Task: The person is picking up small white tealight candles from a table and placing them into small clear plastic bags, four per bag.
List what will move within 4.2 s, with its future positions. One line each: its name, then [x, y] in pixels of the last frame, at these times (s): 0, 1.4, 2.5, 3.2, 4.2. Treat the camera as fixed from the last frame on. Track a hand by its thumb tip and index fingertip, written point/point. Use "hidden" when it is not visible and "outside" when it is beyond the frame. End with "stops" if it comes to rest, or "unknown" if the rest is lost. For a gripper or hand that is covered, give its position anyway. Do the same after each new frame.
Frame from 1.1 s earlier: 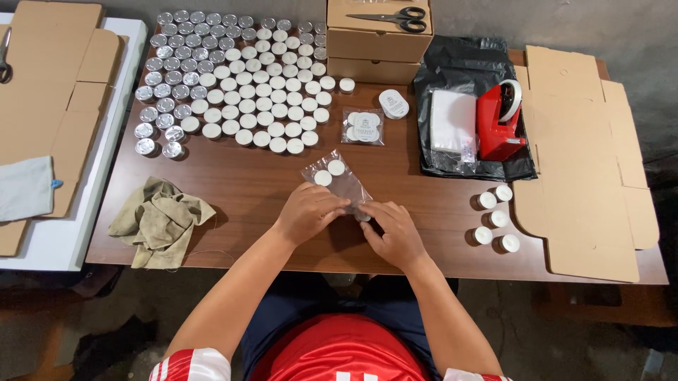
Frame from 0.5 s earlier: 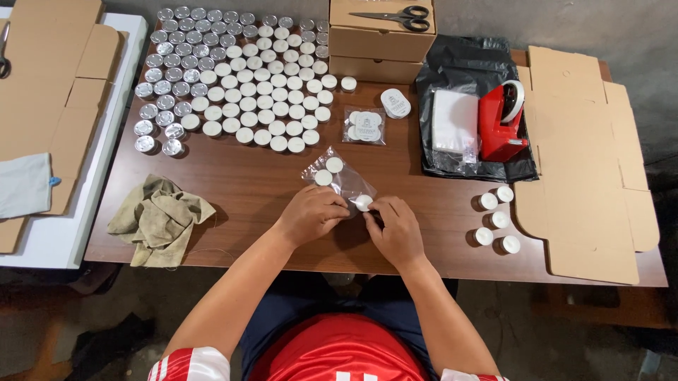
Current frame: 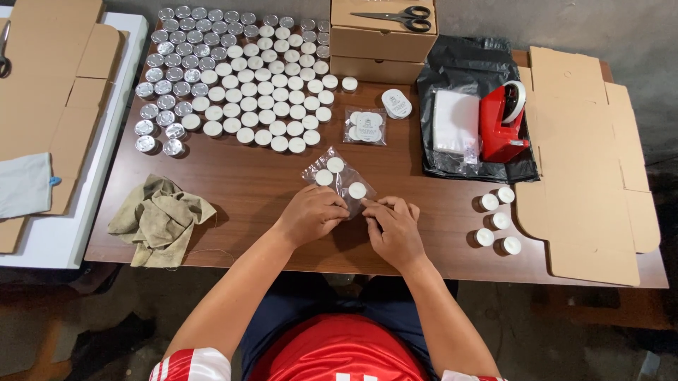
white tealight candle: [358, 190] [347, 178] stops
white tealight candle: [485, 237] [485, 237] hidden [479, 237] [363, 208]
right hand: [370, 216]/[365, 215] [340, 253]/[352, 195] [472, 244]/[470, 222] [475, 246]/[482, 221] [363, 219]/[371, 207]

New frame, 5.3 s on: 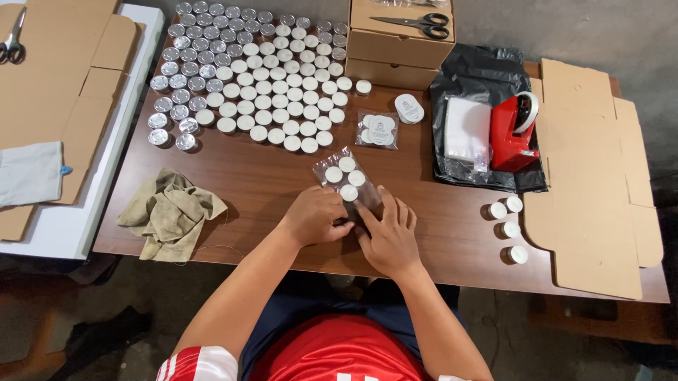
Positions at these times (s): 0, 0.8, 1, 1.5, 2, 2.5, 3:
left hand: [350, 223]/[343, 217] [348, 219]/[340, 222] [347, 220]/[336, 224] [344, 211]/[341, 207] [339, 203]/[335, 205] [343, 210]/[331, 211] [352, 236]/[329, 214]
right hand: [358, 229]/[358, 206] [350, 247]/[350, 202] [347, 246]/[353, 207] [364, 226]/[365, 201] [355, 224]/[358, 202] [374, 212]/[377, 193] [410, 119]/[417, 100]

